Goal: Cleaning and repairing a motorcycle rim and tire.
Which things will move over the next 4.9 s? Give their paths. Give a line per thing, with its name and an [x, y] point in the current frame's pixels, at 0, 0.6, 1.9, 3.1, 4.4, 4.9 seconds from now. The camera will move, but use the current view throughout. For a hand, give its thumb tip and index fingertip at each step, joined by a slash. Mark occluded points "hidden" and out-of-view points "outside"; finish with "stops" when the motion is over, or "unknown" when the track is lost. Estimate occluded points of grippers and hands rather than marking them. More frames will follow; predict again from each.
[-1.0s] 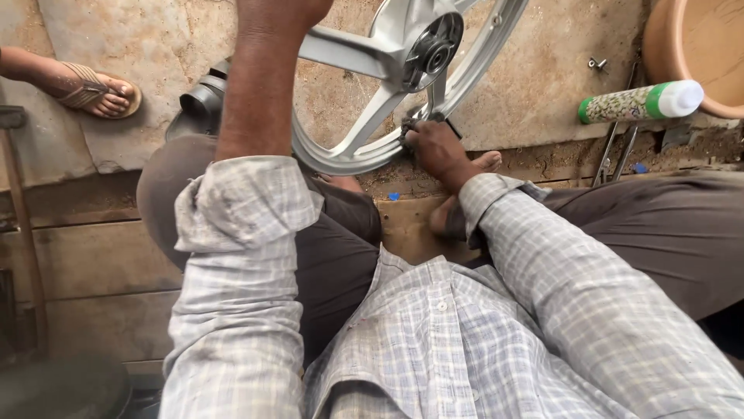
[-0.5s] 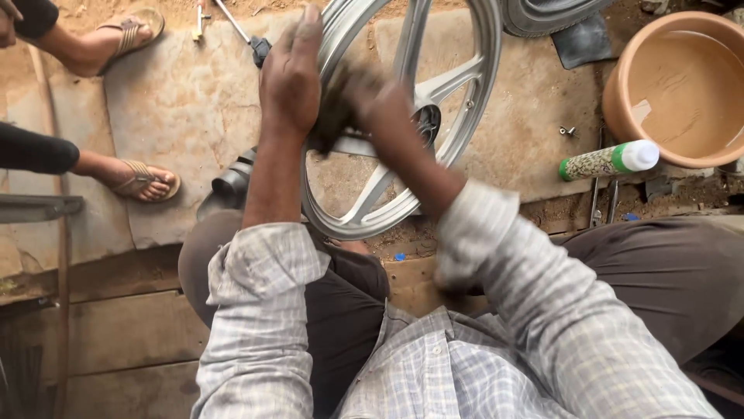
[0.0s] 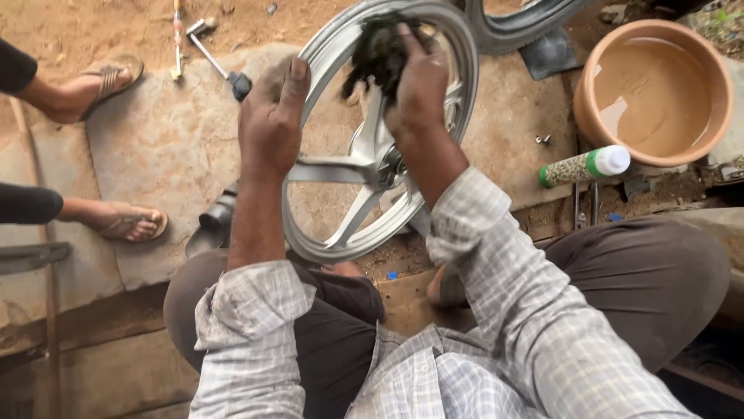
silver five-spoke motorcycle rim: [381, 161] [407, 141] [389, 158] [395, 149] [381, 153] [374, 165]
dark cleaning rag: [379, 54] [340, 86] [421, 56] [447, 49] [457, 123] [378, 262]
left hand: [297, 69]/[292, 64] [304, 67]/[294, 56] [347, 90]/[304, 56] [343, 88]/[303, 49] [330, 93]/[304, 52] [324, 97]/[299, 64]
right hand: [391, 39]/[383, 36] [344, 78]/[344, 71] [430, 39]/[435, 28] [441, 43]/[451, 35] [456, 121]/[465, 118] [374, 257]/[373, 252]

